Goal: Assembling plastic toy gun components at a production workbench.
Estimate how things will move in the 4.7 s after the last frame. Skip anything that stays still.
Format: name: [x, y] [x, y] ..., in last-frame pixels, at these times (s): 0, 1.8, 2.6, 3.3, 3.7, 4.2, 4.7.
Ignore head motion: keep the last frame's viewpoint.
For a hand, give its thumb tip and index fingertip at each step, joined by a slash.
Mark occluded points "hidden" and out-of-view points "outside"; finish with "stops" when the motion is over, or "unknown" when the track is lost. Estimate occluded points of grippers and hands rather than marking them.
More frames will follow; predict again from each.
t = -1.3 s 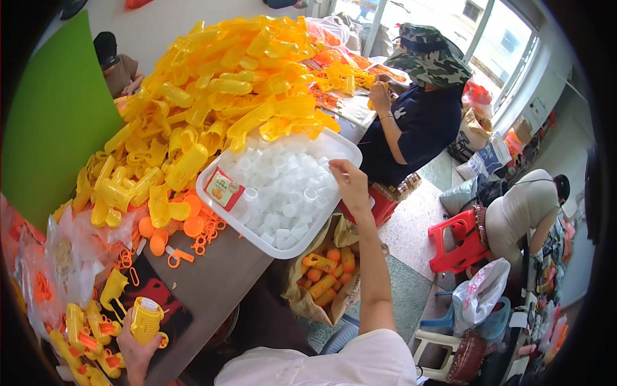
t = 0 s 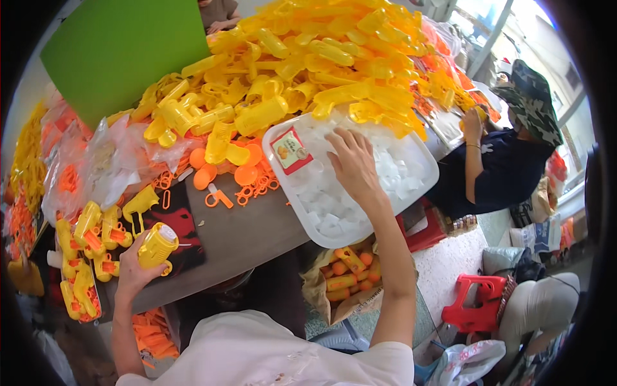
yellow toy gun body with white cap: [157, 246] [184, 257] [155, 259] [160, 230] [163, 228] stops
left hand: [165, 268]/[150, 232] [188, 277]/[168, 240] [165, 275]/[149, 239] [167, 249]/[154, 214] [171, 246]/[155, 209] [169, 249]/[157, 215] [167, 254]/[158, 218]
right hand: [335, 156]/[331, 141] [388, 88]/[388, 73] [269, 87]/[261, 76] [380, 181]/[377, 170] [384, 181]/[385, 168] stops

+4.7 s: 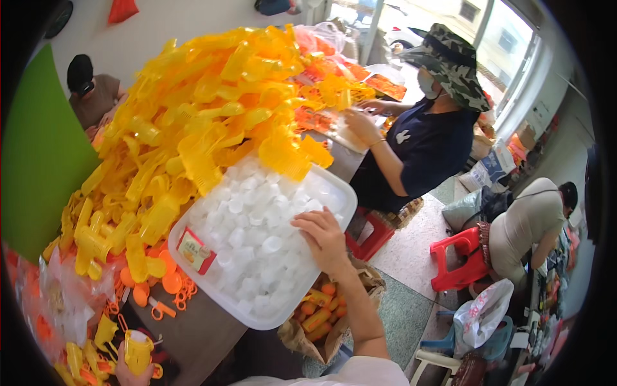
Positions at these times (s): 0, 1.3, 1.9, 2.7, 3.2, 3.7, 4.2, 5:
translucent yellow gun shell half: [284, 154] [305, 147] hidden hidden hidden hidden hidden hidden
right hand: [304, 232]/[297, 224] [301, 148]/[303, 142] [216, 119]/[228, 104] [305, 318]/[307, 307] [243, 205]/[245, 188] [254, 213]/[248, 204] stops

